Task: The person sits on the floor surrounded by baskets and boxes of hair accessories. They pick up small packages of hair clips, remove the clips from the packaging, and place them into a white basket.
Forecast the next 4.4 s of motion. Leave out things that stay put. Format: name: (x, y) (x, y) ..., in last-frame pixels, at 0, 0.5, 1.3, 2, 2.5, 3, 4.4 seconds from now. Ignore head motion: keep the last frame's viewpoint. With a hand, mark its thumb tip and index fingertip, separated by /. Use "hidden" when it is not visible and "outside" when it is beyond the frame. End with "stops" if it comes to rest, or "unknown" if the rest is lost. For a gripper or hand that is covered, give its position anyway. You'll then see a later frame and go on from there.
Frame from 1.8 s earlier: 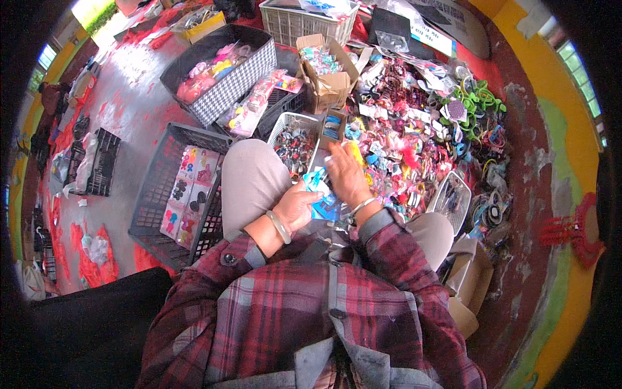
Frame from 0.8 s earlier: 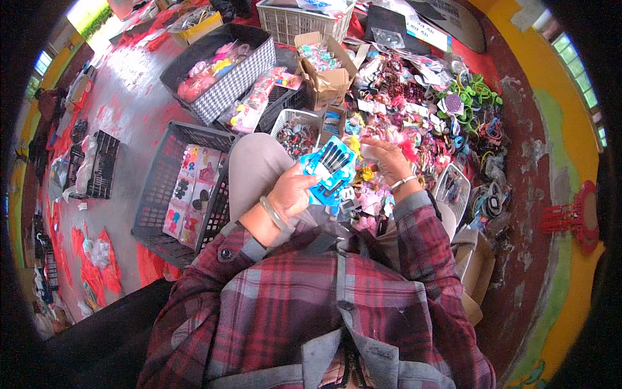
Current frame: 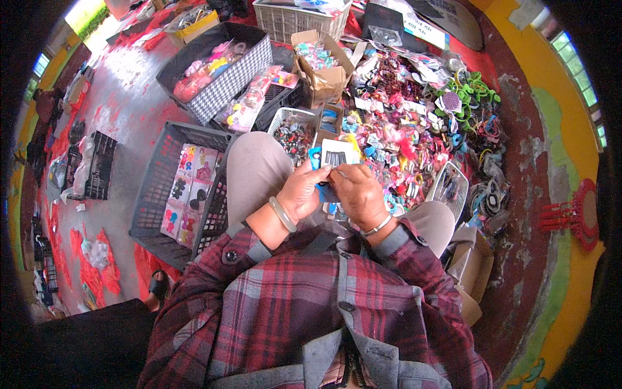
stack of hair clip cards: (326, 177) (323, 182) (335, 180) (328, 173) (340, 166) (336, 177) (331, 154)
blue hair clip card: (339, 157) hidden hidden (343, 162) (360, 103) (330, 118) hidden
small white wiping cloth: (338, 157) (317, 163) (341, 148) hidden hidden hidden (373, 117)
left hand: (325, 165)/(332, 154) (334, 167)/(340, 149) (344, 185)/(350, 161) (331, 165)/(339, 157) (335, 161)/(345, 154) (331, 179)/(334, 170) (327, 154)/(335, 145)
right hand: (339, 185)/(332, 176) (323, 157)/(321, 136) (346, 146)/(346, 139) (348, 194)/(344, 174) (375, 103)/(373, 102) (343, 119)/(340, 121) (373, 98)/(365, 99)

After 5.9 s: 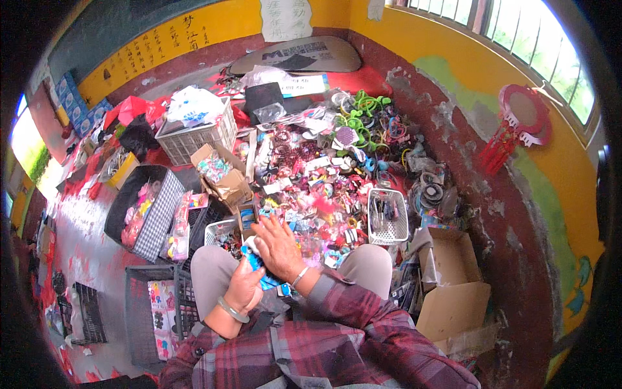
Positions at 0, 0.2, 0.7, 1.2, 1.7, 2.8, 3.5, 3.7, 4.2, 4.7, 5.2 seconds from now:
stack of hair clip cards: (259, 265) (262, 264) (261, 262) (251, 253) (253, 262) (247, 261) (256, 263) (256, 262) (252, 265) (247, 259) (257, 263)
small white wiping cloth: (252, 243) (257, 238) (267, 236) (288, 211) (248, 242) hidden hidden hidden hidden (247, 256) (247, 260)
left hand: (266, 268)/(262, 241) (265, 269)/(263, 243) (263, 268)/(263, 246) (251, 262)/(250, 238) (267, 271)/(265, 244) (242, 261)/(246, 249) (230, 254)/(246, 249) (247, 260)/(252, 251) (237, 255)/(246, 247) (254, 262)/(255, 247) (256, 267)/(256, 248)
right hand: (258, 241)/(256, 225) (264, 234)/(262, 222) (272, 230)/(268, 224) (297, 208)/(288, 198) (257, 238)/(255, 232) (272, 237)/(269, 240) (266, 245)/(270, 247) (268, 240)/(270, 240) (265, 251)/(261, 249) (253, 246)/(247, 234) (264, 235)/(265, 232)

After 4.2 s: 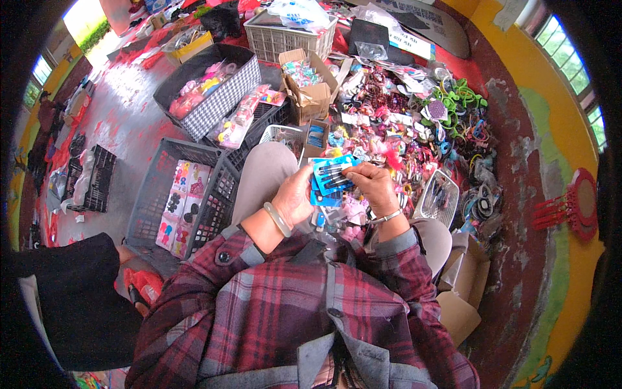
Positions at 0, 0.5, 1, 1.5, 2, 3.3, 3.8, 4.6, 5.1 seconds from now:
stack of hair clip cards: (328, 183) (327, 175) (335, 183) (325, 184) (332, 173) (315, 176) (313, 183) (328, 199) (327, 199)
small bunch of blue hair clip cards: hidden hidden hidden hidden hidden (336, 162) (334, 160) (450, 144) (453, 138)
small white wiping cloth: hidden (333, 171) (330, 175) (327, 179) (370, 184) hidden hidden (447, 170) (446, 168)
left hand: (318, 165)/(330, 162) (334, 181)/(341, 166) (334, 187)/(341, 167) (336, 184)/(342, 165) (322, 177)/(330, 161) (303, 150)/(331, 151) (313, 170)/(324, 161) (328, 193)/(338, 189) (326, 194)/(336, 191)
right hand: (349, 174)/(345, 171) (346, 164)/(344, 149) (353, 158)/(351, 156) (329, 172)/(330, 155) (368, 164)/(363, 161) (332, 206)/(325, 192) (344, 176)/(341, 188) (457, 153)/(449, 154) (459, 151)/(453, 157)

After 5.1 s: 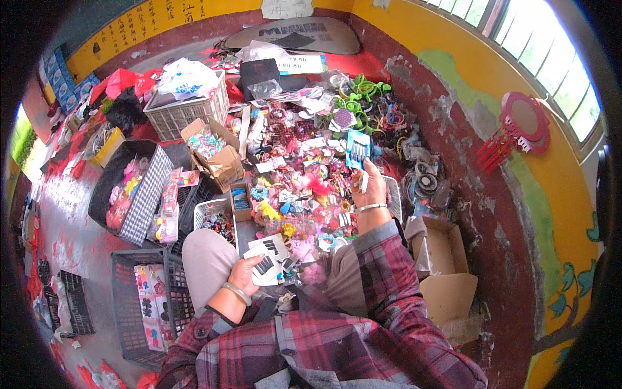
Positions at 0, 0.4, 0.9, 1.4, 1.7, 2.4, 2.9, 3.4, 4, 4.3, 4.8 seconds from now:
stack of hair clip cards: (266, 260) (265, 260) (265, 260) (265, 261) (265, 260) (246, 254) (254, 253) (269, 275) (262, 263) (269, 277) (257, 267)
small bunch of blue hair clip cards: (358, 150) (380, 154) (384, 149) (380, 149) (380, 148) (249, 223) (251, 233) (255, 236) (259, 240) (258, 242) (257, 245)
small white wiping cloth: (363, 181) (377, 179) (380, 178) (376, 178) (376, 178) (285, 251) (286, 253) hidden hidden hidden hidden
left hand: (262, 257)/(271, 249) (261, 257)/(269, 249) (261, 258)/(270, 249) (261, 257)/(269, 249) (261, 257)/(270, 249) (229, 229)/(250, 224) (254, 245)/(255, 227) (276, 265)/(280, 238) (262, 262)/(267, 235) (273, 267)/(277, 240) (258, 268)/(264, 237)
right hand: (369, 158)/(366, 167) (388, 161)/(380, 167) (393, 158)/(382, 164) (386, 160)/(380, 164) (385, 159)/(380, 165) (268, 225)/(268, 236) (273, 227)/(274, 233) (254, 242)/(247, 224) (295, 195)/(291, 186) (253, 245)/(242, 228) (289, 204)/(287, 196)

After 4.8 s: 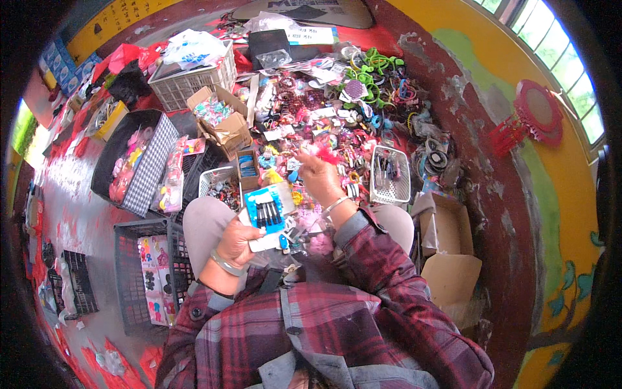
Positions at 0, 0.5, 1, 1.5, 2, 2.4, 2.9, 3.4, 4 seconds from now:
stack of hair clip cards: (263, 233) (260, 232) (261, 225) (255, 218) (267, 231) (268, 235) (267, 227) (262, 217) (266, 232)
small bunch of blue hair clip cards: (264, 210) (263, 209) (257, 203) (251, 195) (265, 207) (268, 210) (264, 205) hidden hidden
small white wiping cloth: hidden (307, 205) hidden hidden hidden hidden (297, 158) hidden hidden
left hand: (265, 234)/(272, 202) (259, 231)/(271, 199) (256, 214)/(267, 196) (252, 207)/(261, 195) (269, 220)/(271, 196) (268, 224)/(275, 204) (268, 221)/(273, 199) (286, 236)/(290, 206) (279, 231)/(281, 206)
right hand: (299, 169)/(296, 160) (284, 189)/(282, 195) (300, 170)/(297, 167) (268, 221)/(264, 215) (275, 208)/(271, 197) (278, 205)/(280, 206) (297, 170)/(290, 165) (267, 200)/(262, 184) (265, 204)/(258, 193)

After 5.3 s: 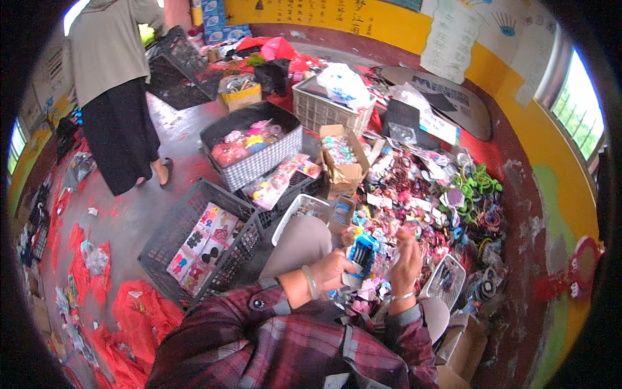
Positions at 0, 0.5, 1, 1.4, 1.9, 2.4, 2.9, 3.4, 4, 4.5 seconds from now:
stack of hair clip cards: (354, 275) (352, 286) (278, 188) (322, 235) (354, 288) (350, 279) (351, 252) (354, 266) (355, 257) (356, 264)
small bunch of blue hair clip cards: (363, 255) (361, 266) (276, 165) (326, 212) (367, 270) (361, 262) (378, 251) (373, 261) (395, 249) (380, 272)
small white wiping cloth: hidden hidden (424, 252) hidden hidden hidden hidden hidden (417, 269) (404, 280)
left hand: (360, 271)/(372, 259) (356, 285)/(371, 270) (273, 190)/(280, 176) (317, 229)/(329, 211) (362, 281)/(373, 273) (360, 272)/(368, 263) (354, 257)/(366, 243) (362, 253)/(375, 253) (357, 243)/(373, 243) (365, 256)/(374, 255)
right hand: (404, 242)/(395, 236) (377, 241)/(374, 238) (432, 235)/(436, 228) (421, 238)/(421, 225) (374, 260)/(374, 250) (369, 259)/(373, 250) (391, 248)/(389, 245) (387, 253)/(384, 249) (406, 246)/(406, 243) (390, 265)/(388, 260)

